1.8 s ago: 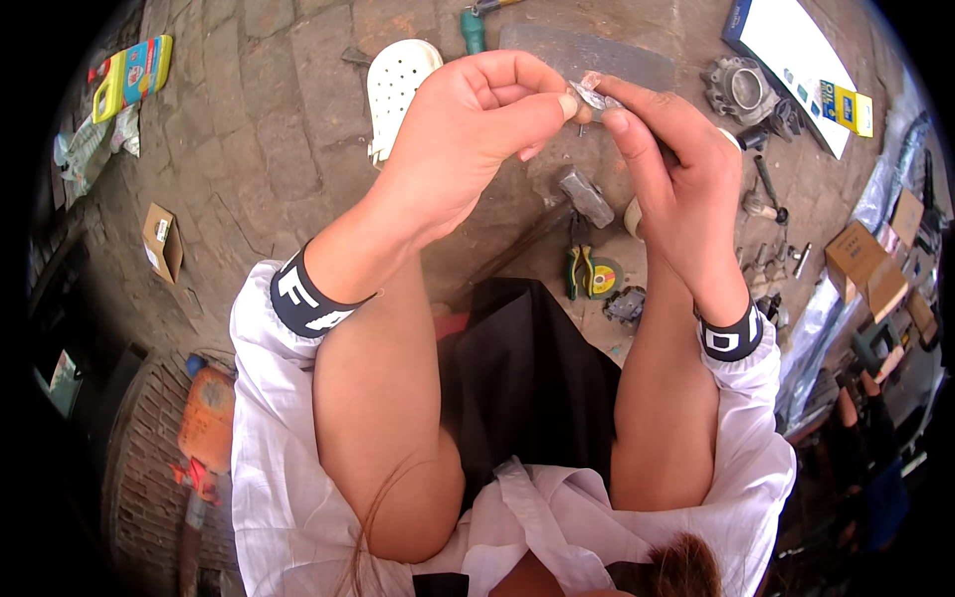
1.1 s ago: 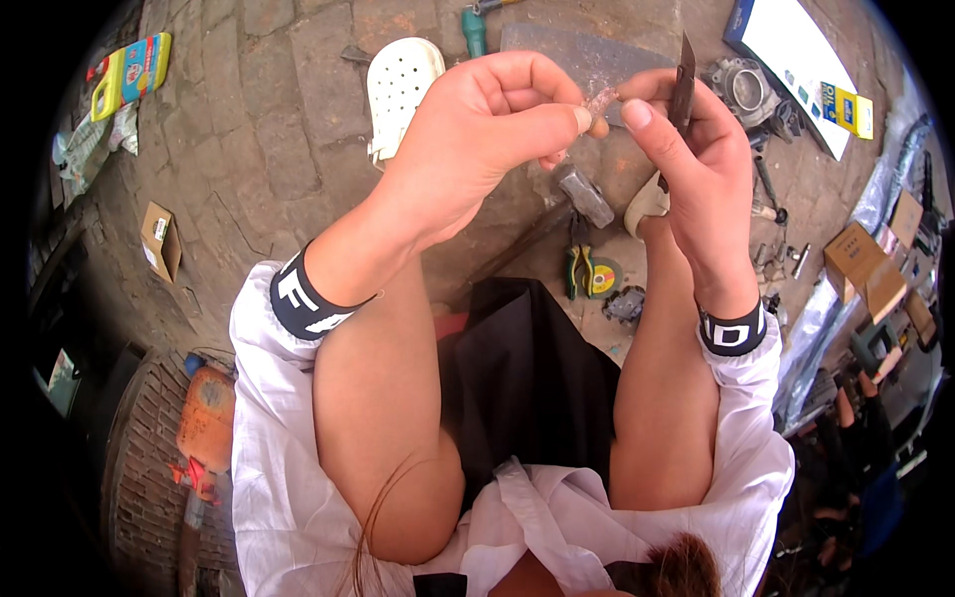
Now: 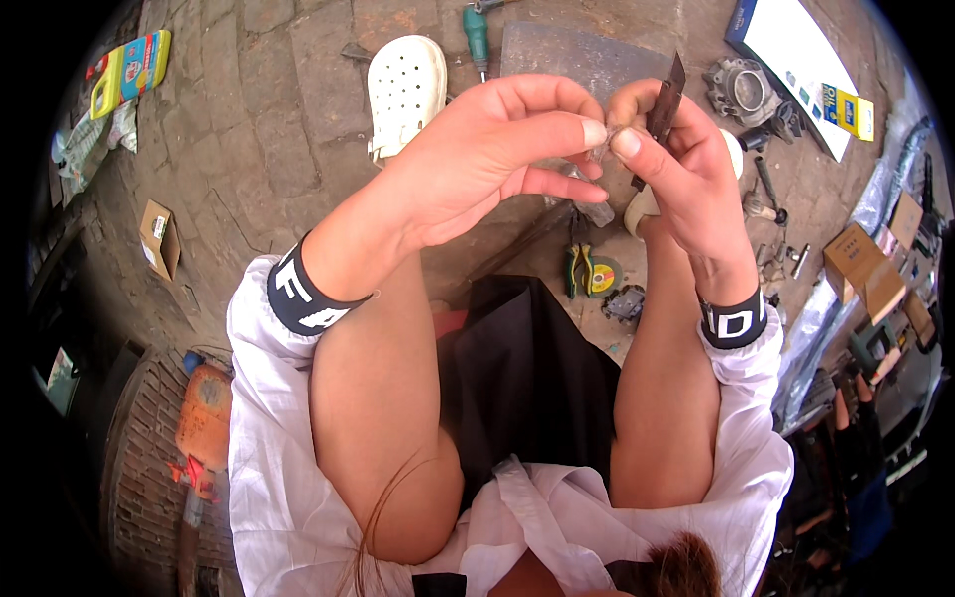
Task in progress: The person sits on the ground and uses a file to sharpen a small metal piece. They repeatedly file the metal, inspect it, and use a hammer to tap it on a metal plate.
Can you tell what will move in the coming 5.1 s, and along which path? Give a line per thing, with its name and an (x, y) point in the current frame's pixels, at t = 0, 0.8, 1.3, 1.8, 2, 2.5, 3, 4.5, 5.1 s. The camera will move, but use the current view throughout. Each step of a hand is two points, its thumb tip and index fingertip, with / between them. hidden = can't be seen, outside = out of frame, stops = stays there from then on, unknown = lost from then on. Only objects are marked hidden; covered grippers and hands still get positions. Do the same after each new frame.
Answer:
small dark knife-like file: (661, 116) (665, 107) (623, 110) (618, 100) (624, 99) (620, 108) (613, 99) (679, 102) (610, 88)
small copper wire piece: (609, 139) (609, 128) (589, 89) (587, 78) (587, 74) (576, 69) (574, 64) (614, 104) (539, 76)
left hand: (591, 122)/(607, 131) (585, 117)/(605, 123) (565, 92)/(583, 91) (564, 86)/(576, 88) (564, 83)/(571, 86) (558, 74)/(568, 69) (560, 72)/(569, 71) (594, 116)/(602, 113) (531, 83)/(532, 88)
right hand: (619, 138)/(608, 122) (626, 115)/(614, 109) (599, 113)/(602, 102) (589, 107)/(596, 98) (611, 95)/(622, 88) (611, 114)/(604, 74) (599, 106)/(596, 70) (637, 88)/(621, 87) (604, 84)/(600, 84)

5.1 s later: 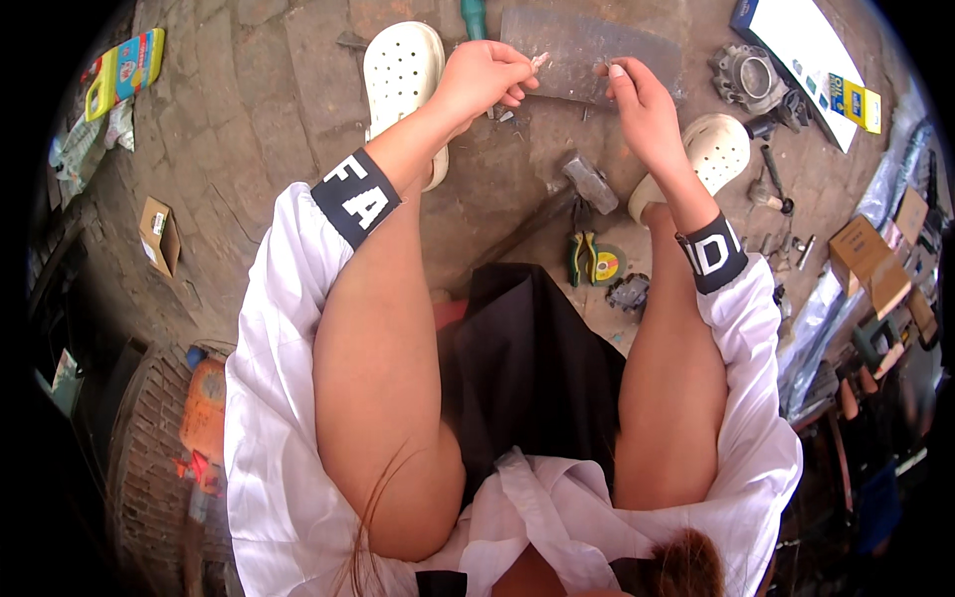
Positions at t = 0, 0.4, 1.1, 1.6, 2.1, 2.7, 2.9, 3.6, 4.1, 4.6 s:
small dark knife-like file: (613, 73) (602, 65) (580, 119) (555, 96) (552, 96) (555, 94) (550, 94) (554, 93) (618, 76) (641, 59)
left hand: (532, 68)/(534, 73) (528, 79)/(518, 76) (542, 64)/(494, 54) (539, 66)/(502, 56) (544, 65)/(511, 58) (541, 69)/(506, 57) (541, 66)/(504, 56) (547, 65)/(506, 55) (540, 67)/(523, 52) (539, 65)/(534, 59)
right hand: (607, 69)/(603, 69) (594, 65)/(611, 57) (573, 102)/(582, 102) (554, 96)/(559, 93) (552, 99)/(556, 97) (552, 97)/(559, 95) (552, 98)/(558, 96) (553, 97)/(561, 94) (604, 63)/(613, 70) (620, 49)/(610, 58)

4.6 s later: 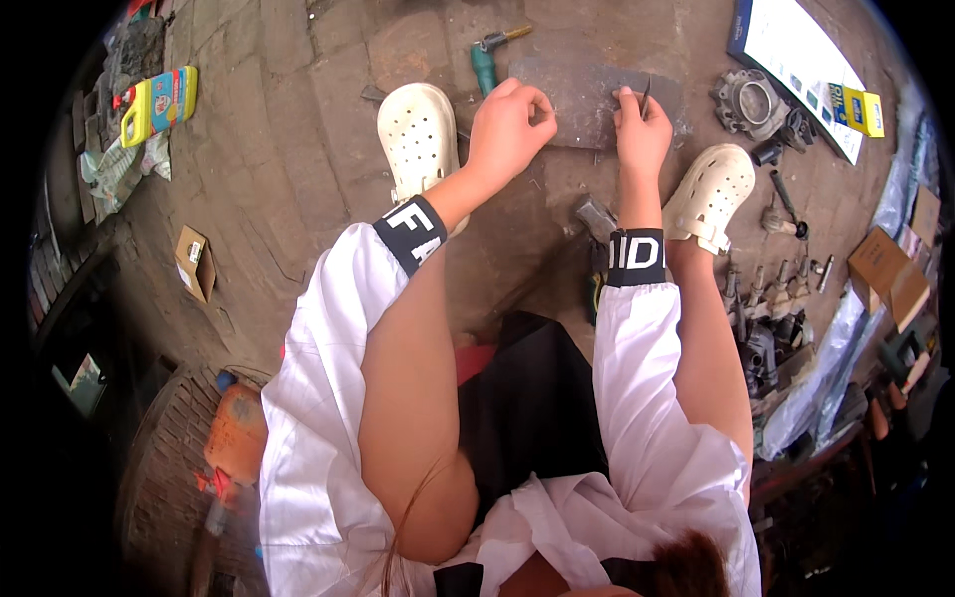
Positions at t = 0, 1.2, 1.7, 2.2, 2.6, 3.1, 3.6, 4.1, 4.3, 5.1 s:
small dark knife-like file: (645, 99) (634, 105) (638, 105) (640, 104) (642, 104) (677, 127) (684, 128) (688, 129) (688, 128) (720, 120)
left hand: (548, 114)/(543, 109) outside outside (592, 13)/(590, 10) (542, 105)/(546, 97) (550, 116)/(551, 113) (564, 59)/(565, 53) (549, 109)/(549, 103) (546, 99)/(551, 95) (518, 37)/(503, 27)
right hand: (624, 91)/(616, 100) (620, 97)/(609, 112) (622, 90)/(611, 103) (622, 88)/(613, 105) (622, 89)/(613, 105) (681, 81)/(669, 82) (691, 86)/(679, 85) (693, 87)/(681, 86) (694, 85)/(683, 84) (700, 103)/(697, 110)

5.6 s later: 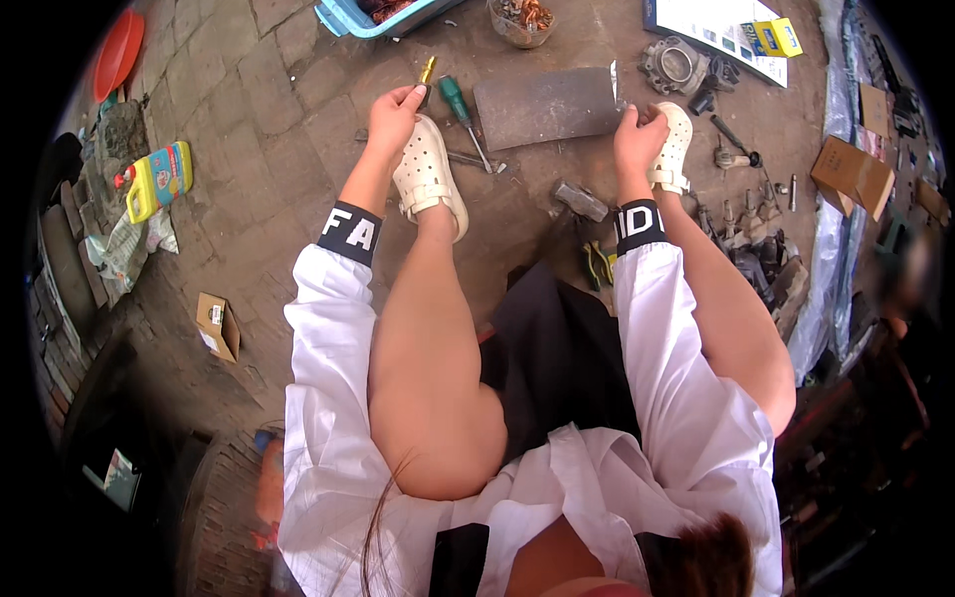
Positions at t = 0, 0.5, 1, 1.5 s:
brass-colored stem with black base: (425, 76) (251, 402) (391, 567) outside
left hand: (424, 88)/(423, 92) (268, 400)/(272, 336) (400, 530)/(360, 539) (439, 556)/(412, 582)
right hand: (628, 106)/(648, 107) (400, 291)/(447, 238) outside (466, 585)/(446, 581)

